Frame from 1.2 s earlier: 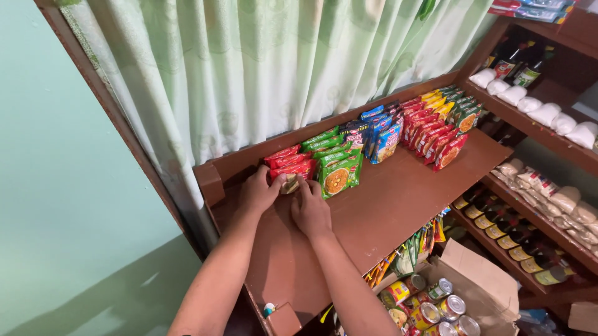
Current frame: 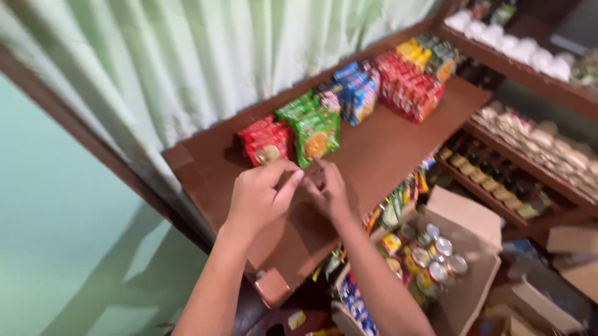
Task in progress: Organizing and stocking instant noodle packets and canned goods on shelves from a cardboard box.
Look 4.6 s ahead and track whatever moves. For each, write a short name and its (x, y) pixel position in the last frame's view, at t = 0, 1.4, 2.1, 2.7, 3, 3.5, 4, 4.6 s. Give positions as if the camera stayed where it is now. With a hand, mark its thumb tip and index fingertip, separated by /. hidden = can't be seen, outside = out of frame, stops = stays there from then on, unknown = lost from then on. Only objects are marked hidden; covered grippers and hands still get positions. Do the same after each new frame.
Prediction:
red and blue Ho-Mi noodle packet: hidden (391, 290) (391, 290) (384, 283) (388, 296) (403, 293) (423, 277) (400, 265)
left hand: (300, 173)/(296, 169) (380, 308)/(377, 304) (364, 307)/(362, 305) (369, 282)/(360, 262) (372, 281)/(366, 265) (388, 296)/(379, 285) (397, 282)/(394, 282) (384, 292)/(367, 291)
right hand: (308, 179)/(316, 155) (408, 313)/(403, 307) (388, 306)/(381, 302) (388, 289)/(386, 280) (386, 307)/(379, 297) (399, 302)/(400, 296) (428, 283)/(423, 271) (390, 258)/(381, 233)

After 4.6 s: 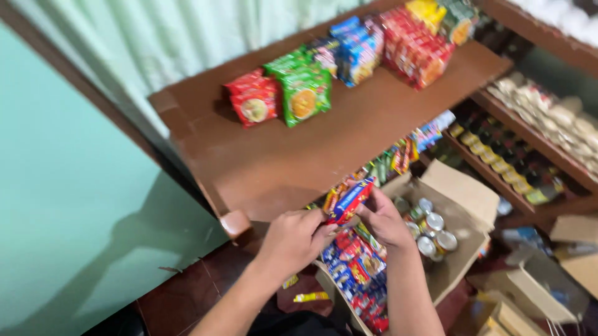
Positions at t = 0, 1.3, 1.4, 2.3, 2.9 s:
red and blue Ho-Mi noodle packet: (350, 202) (190, 92) (194, 94) (191, 91) (190, 89)
left hand: (334, 226)/(319, 226) (209, 132)/(210, 107) (210, 132)/(209, 106) (214, 131)/(209, 102) (212, 123)/(213, 107)
right hand: (356, 206)/(352, 183) (221, 104)/(224, 87) (222, 107)/(223, 88) (247, 126)/(258, 98) (249, 122)/(257, 98)

